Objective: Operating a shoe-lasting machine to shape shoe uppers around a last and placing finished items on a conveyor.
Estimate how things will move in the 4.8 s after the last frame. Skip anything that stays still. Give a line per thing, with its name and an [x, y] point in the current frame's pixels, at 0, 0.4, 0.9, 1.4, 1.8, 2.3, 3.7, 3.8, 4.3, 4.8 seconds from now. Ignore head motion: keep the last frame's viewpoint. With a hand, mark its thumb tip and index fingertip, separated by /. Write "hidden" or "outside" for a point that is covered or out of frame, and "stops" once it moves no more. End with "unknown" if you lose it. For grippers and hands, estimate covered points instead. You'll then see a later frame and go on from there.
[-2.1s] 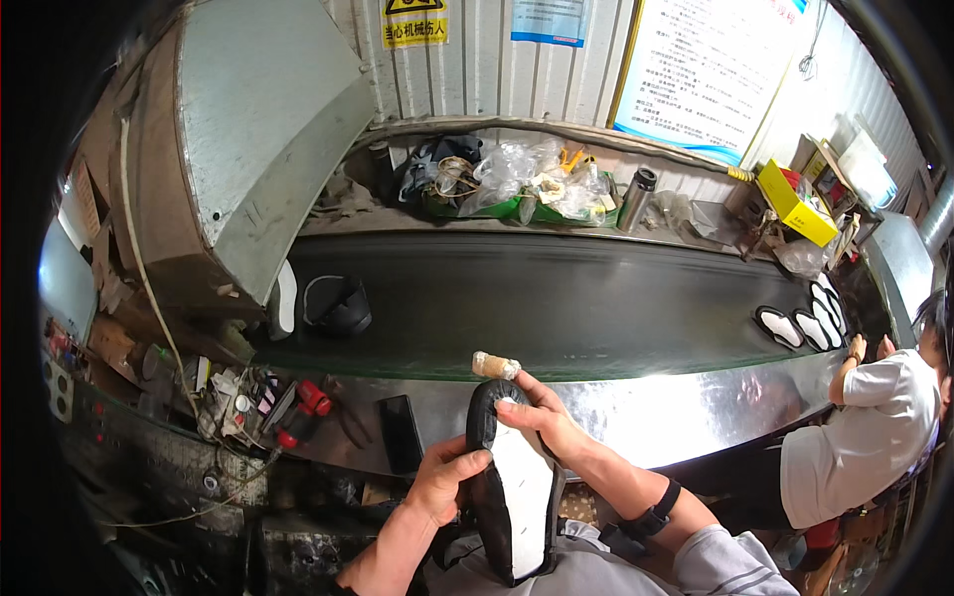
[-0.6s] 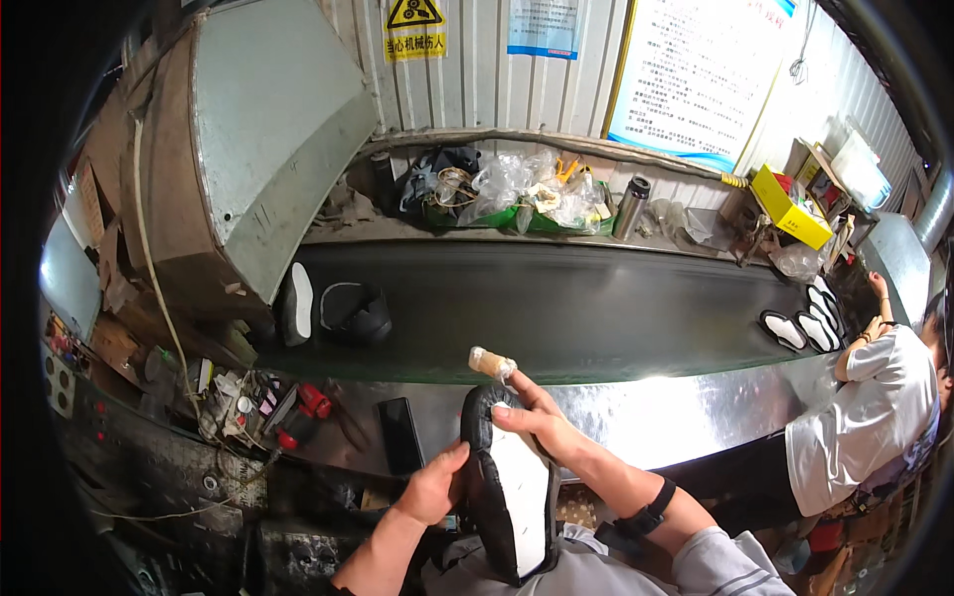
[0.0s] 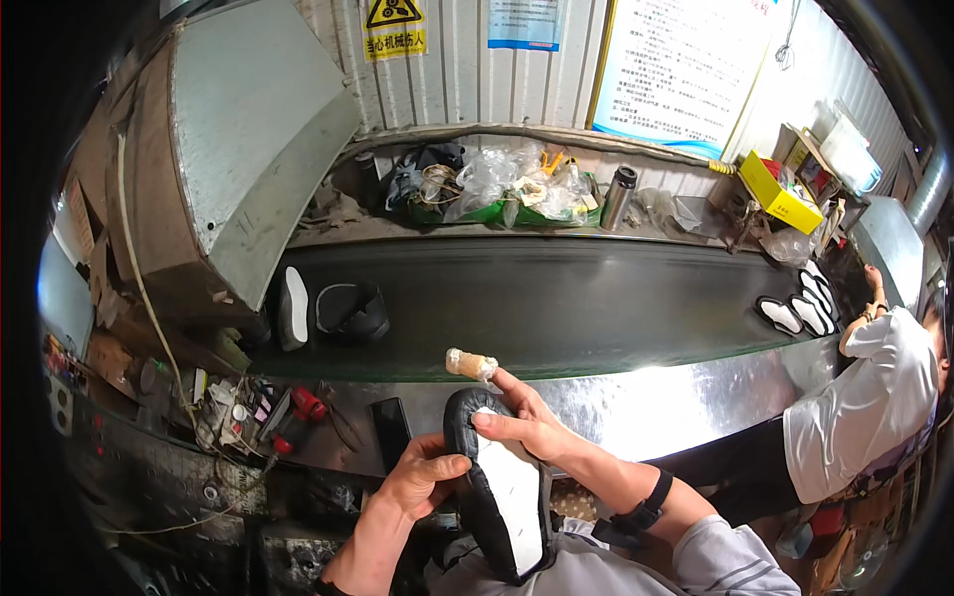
black leather shoe with white insole: [501, 484] [496, 484] [475, 473] [505, 484] [515, 502] [485, 475] [493, 468] [493, 467] [557, 425] [687, 311]
left hand: [462, 461]/[477, 444] [463, 457]/[476, 444] [428, 431]/[435, 422] [511, 488]/[427, 387] [516, 494]/[450, 411] [427, 429]/[432, 406] [528, 485]/[453, 407] [531, 484]/[454, 406] [502, 432]/[478, 393] [400, 479]/[396, 469]
right hand: [478, 421]/[467, 367] [470, 421]/[461, 369] [490, 465]/[483, 412] [539, 477]/[479, 470] [540, 495]/[470, 473] [497, 482]/[483, 441] [493, 413]/[458, 395] [493, 415]/[457, 394] [574, 358]/[584, 322] [564, 345]/[598, 320]

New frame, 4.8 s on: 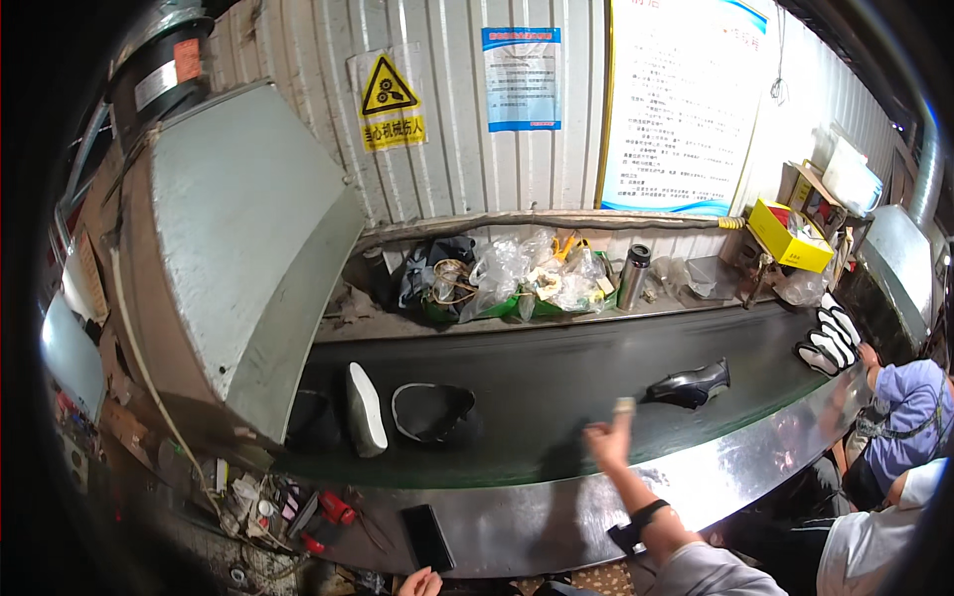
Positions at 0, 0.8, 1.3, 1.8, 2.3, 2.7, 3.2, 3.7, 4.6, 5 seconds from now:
black leather shoe upper: [435, 413] [597, 502] [624, 505] [595, 533] [568, 524] [568, 548] outside hidden hidden hidden
green shoe last with white insole: [365, 410] [381, 380] [548, 496] [560, 503] [577, 535] [580, 560] outside hidden hidden hidden
left hand: [440, 577]/[435, 566] [396, 435]/[370, 421] [511, 540]/[528, 523] [536, 482]/[560, 496] [522, 474]/[514, 478] [538, 505]/[516, 505] [442, 554]/[427, 556] unknown
right hand: [594, 435]/[627, 407] [610, 537]/[619, 517] [655, 530]/[641, 525] [629, 584]/[630, 578] [570, 578]/[598, 549] outside/[598, 568] [518, 583]/[505, 558] unknown

